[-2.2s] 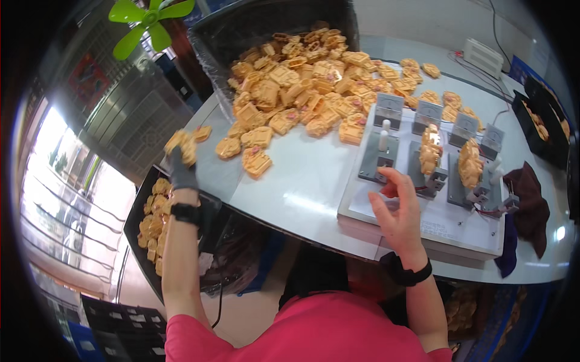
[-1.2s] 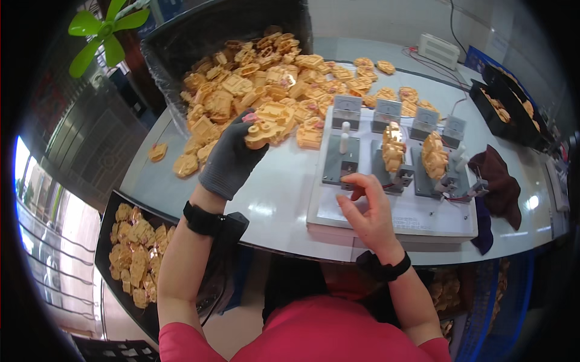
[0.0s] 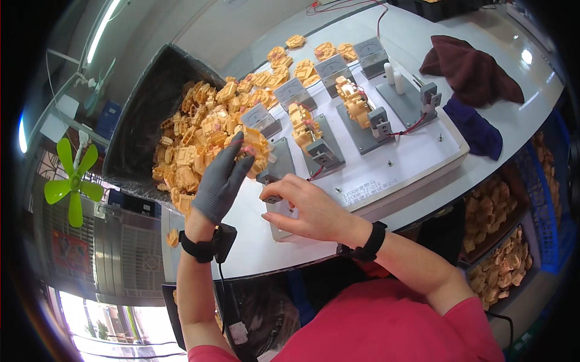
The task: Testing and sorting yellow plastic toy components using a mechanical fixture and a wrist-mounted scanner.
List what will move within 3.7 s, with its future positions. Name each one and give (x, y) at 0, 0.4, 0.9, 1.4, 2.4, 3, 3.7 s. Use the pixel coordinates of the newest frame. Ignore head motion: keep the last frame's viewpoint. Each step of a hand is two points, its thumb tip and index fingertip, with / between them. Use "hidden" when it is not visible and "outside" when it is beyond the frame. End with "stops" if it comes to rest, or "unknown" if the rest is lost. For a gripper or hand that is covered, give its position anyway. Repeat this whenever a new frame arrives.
yellow plastic toy gearbox: (252, 151) (263, 155) (262, 155) (266, 152) (180, 298) hidden hidden
left hand: (247, 159)/(239, 136) (251, 156)/(257, 140) (241, 162)/(238, 141) (255, 150)/(252, 138) (176, 301)/(176, 298) (271, 214)/(259, 196) (282, 223)/(279, 202)
right hand: (269, 217)/(265, 197) (271, 213)/(267, 190) (280, 208)/(282, 203) (277, 209)/(270, 181) (302, 203)/(292, 178) (369, 187)/(362, 170) (351, 191)/(350, 185)

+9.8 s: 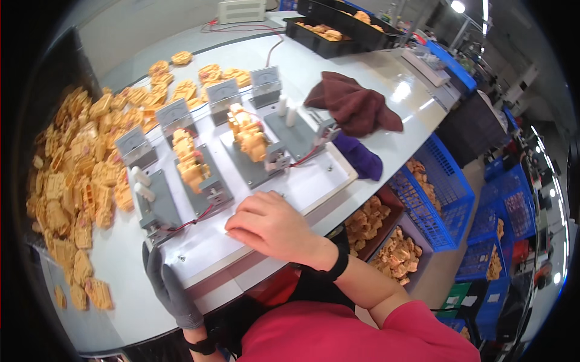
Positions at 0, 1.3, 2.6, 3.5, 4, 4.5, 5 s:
yellow plastic toy gearbox: (189, 160) (189, 160) (189, 160) (189, 160) (189, 160) (189, 160) (202, 150)
left hand: (162, 269)/(153, 249) (168, 269)/(158, 248) (169, 269)/(158, 248) (169, 269)/(160, 248) (169, 269)/(160, 246) (157, 266)/(139, 245) (176, 186)/(200, 143)
right hand: (233, 234)/(234, 228) (234, 230)/(235, 224) (236, 233)/(234, 225) (236, 232)/(235, 226) (237, 231)/(236, 226) (234, 235)/(234, 214) (219, 214)/(215, 182)

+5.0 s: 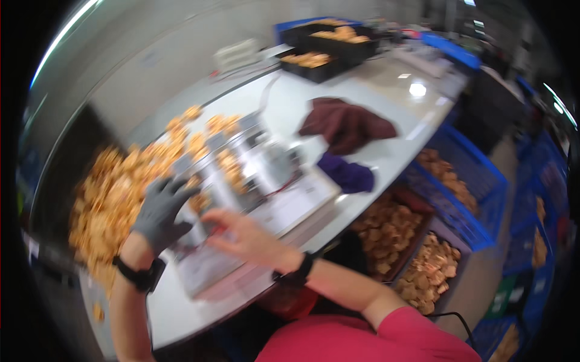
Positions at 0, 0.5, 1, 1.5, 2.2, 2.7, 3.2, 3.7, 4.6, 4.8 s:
yellow plastic toy gearbox: (196, 195) (165, 206) (329, 277) hidden hidden hidden hidden hidden hidden hidden
left hand: (184, 224)/(194, 190) (158, 214)/(163, 196) (262, 305)/(258, 273) (159, 310)/(147, 299) (199, 303)/(185, 289) (187, 305)/(174, 292) (191, 305)/(179, 291) (191, 304)/(180, 291) (191, 304)/(180, 291) (187, 302)/(175, 291)
right hand: (211, 241)/(206, 218) (204, 253)/(196, 231) (331, 289)/(322, 280) (394, 189)/(392, 185) (270, 225)/(271, 216) (265, 224)/(266, 220) stops

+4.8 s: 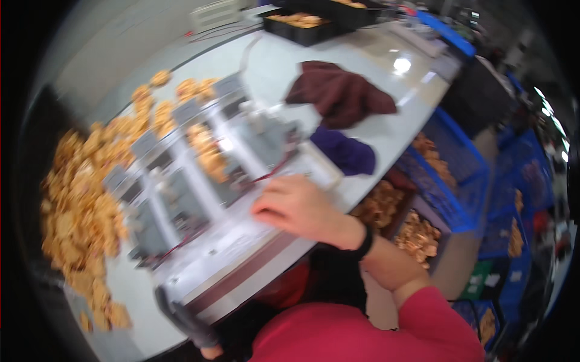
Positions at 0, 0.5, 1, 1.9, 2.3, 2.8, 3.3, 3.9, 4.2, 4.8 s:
left hand: (173, 302)/(158, 289) (167, 304)/(152, 288) (173, 308)/(158, 293) (181, 306)/(165, 290) (181, 306)/(165, 290) (181, 305)/(164, 289) (181, 305)/(164, 289) (179, 306)/(163, 290) (173, 301)/(153, 286) (215, 170)/(223, 156)
right hand: (262, 218)/(262, 212) (256, 220)/(259, 214) (263, 219)/(262, 212) (267, 215)/(266, 209) (267, 215)/(266, 209) (267, 215)/(267, 209) (267, 214)/(266, 209) (263, 212)/(267, 207) (261, 213)/(262, 200) (243, 204)/(242, 184)

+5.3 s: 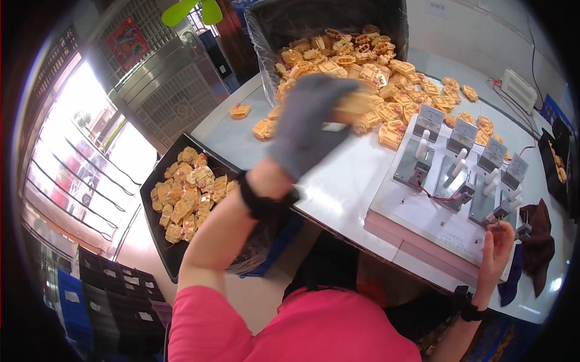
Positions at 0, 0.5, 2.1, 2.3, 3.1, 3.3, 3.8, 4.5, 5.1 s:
yellow plastic toy gearbox: (288, 147) (288, 147) (355, 170) (346, 153) (359, 146) (363, 134) (414, 121) (416, 143) (416, 143)
left hand: (342, 121)/(349, 89) (251, 144)/(246, 134) (339, 161)/(364, 167) (334, 153)/(359, 157) (345, 145)/(369, 151) (349, 129)/(367, 141) (418, 135)/(414, 109) (426, 119)/(422, 104) (430, 59)/(433, 56)
right hand: (489, 235)/(499, 221) (497, 237)/(508, 222) (420, 190)/(431, 173) (414, 190)/(422, 174) (412, 191)/(419, 171) (409, 195)/(412, 178) (404, 196)/(408, 181) (413, 192)/(426, 175) (381, 181)/(362, 177)

